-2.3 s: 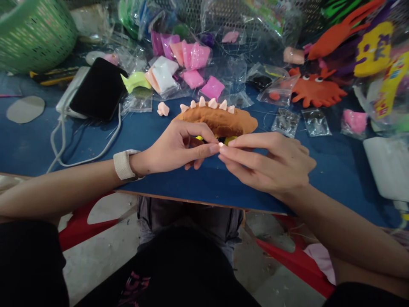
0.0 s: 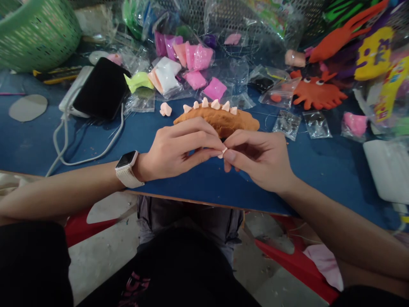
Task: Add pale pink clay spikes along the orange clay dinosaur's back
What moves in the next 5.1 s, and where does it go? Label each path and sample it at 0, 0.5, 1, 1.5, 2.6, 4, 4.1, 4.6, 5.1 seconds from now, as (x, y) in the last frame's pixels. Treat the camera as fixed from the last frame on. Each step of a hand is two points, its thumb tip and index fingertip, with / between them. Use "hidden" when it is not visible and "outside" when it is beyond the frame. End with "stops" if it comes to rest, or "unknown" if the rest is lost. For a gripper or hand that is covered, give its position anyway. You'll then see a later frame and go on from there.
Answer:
pale pink clay spike: (223, 153) (222, 155) (256, 107) (242, 111) (245, 108) (222, 145) (222, 145) (220, 146) (220, 147)
left hand: (219, 153)/(222, 154) (223, 153)/(221, 151) (222, 161)/(220, 160) (222, 170)/(222, 171) (222, 173)/(221, 173) (227, 151)/(224, 139) (226, 151)/(223, 139) (223, 150)/(225, 140) (222, 149)/(224, 142)
right hand: (217, 160)/(219, 155) (220, 156)/(220, 155) (257, 108)/(254, 105) (244, 112)/(241, 113) (248, 106)/(245, 110) (221, 144)/(228, 133) (221, 145)/(227, 133) (220, 147)/(227, 138) (221, 147)/(228, 139)

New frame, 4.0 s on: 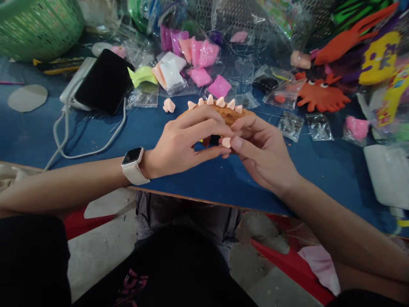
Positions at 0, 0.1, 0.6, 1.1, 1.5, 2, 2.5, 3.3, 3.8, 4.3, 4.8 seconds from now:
pale pink clay spike: (226, 142) (227, 142) (225, 144) (224, 145) (224, 144) (225, 143) (228, 140) (278, 102) (257, 109) (248, 112) (248, 111)
left hand: (231, 149)/(228, 137) (231, 149)/(227, 137) (227, 148)/(229, 139) (226, 147)/(228, 140) (228, 150)/(228, 140) (229, 149)/(230, 143) (239, 148)/(229, 147) (240, 163)/(226, 165) (224, 182)/(220, 183) (227, 179)/(222, 182) (228, 179)/(221, 182)
right hand: (227, 142)/(233, 131) (227, 142)/(232, 131) (225, 145)/(232, 136) (226, 145)/(232, 137) (227, 144)/(233, 136) (224, 146)/(233, 134) (218, 157)/(234, 135) (270, 110)/(275, 100) (256, 111)/(254, 105) (252, 109)/(246, 106) (248, 110)/(247, 107)

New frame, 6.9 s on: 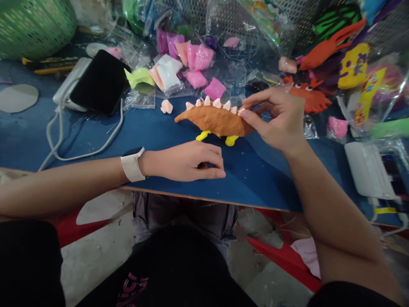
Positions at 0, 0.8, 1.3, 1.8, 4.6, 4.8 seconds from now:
pale pink clay lump: (166, 107) (166, 107) (166, 107) (166, 107) (164, 94) (174, 74)
left hand: (226, 176)/(219, 180) (226, 177)/(220, 180) (225, 177)/(220, 181) (226, 177)/(220, 181) (181, 95)/(178, 99) (180, 81)/(179, 85)

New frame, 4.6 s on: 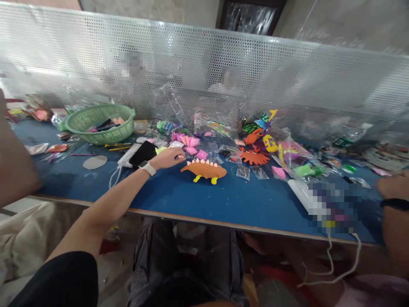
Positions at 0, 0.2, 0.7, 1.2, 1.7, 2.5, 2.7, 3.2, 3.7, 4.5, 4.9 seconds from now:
pale pink clay lump: (177, 158) (183, 150) (192, 162) (195, 166) (182, 145) hidden hidden hidden (195, 161) hidden hidden
small pale pink clay piece: hidden hidden hidden hidden (223, 153) (210, 158) (209, 158) (204, 162) (201, 166) (199, 166) (198, 164)
left hand: (185, 158)/(183, 160) (185, 152)/(184, 154) (201, 172)/(196, 163) (202, 170)/(198, 165) (182, 148)/(182, 150) (180, 158)/(176, 162) (182, 158)/(175, 163) (182, 159)/(179, 162) (193, 165)/(199, 152) (196, 170)/(205, 156) (191, 166)/(201, 155)

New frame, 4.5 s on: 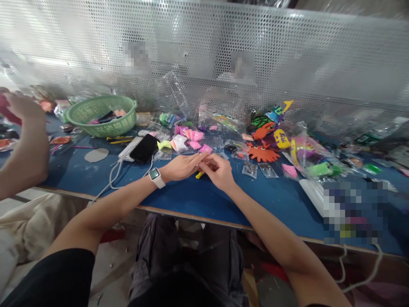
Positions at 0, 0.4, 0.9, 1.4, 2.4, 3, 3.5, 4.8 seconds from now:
pale pink clay lump: hidden hidden (186, 151) (195, 162) hidden hidden hidden (196, 162)
small pale pink clay piece: (201, 162) (200, 159) (209, 157) (201, 161) (207, 161) (205, 160) (205, 160) (202, 164)
left hand: (198, 166)/(209, 152) (194, 162)/(204, 150) (191, 153)/(190, 143) (200, 168)/(204, 149) (183, 151)/(177, 157) (180, 151)/(178, 153) (180, 156)/(181, 151) (202, 164)/(198, 162)
right hand: (198, 164)/(201, 163) (204, 159)/(204, 161) (209, 156)/(207, 153) (201, 161)/(200, 161) (205, 161)/(206, 163) (207, 160)/(206, 160) (204, 162)/(203, 162) (202, 164)/(199, 163)

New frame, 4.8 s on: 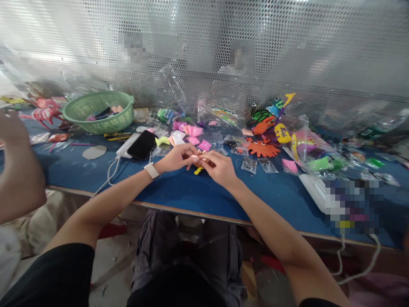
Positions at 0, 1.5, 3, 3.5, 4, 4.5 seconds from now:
left hand: (200, 159)/(196, 158) (179, 151)/(178, 152) (200, 169)/(196, 169) (199, 165)/(197, 167) (199, 162)/(198, 163) (201, 166)/(199, 167)
right hand: (200, 160)/(197, 159) (203, 157)/(203, 155) (195, 169)/(192, 163) (195, 167)/(193, 156) (199, 163)/(195, 157) (197, 163)/(195, 161)

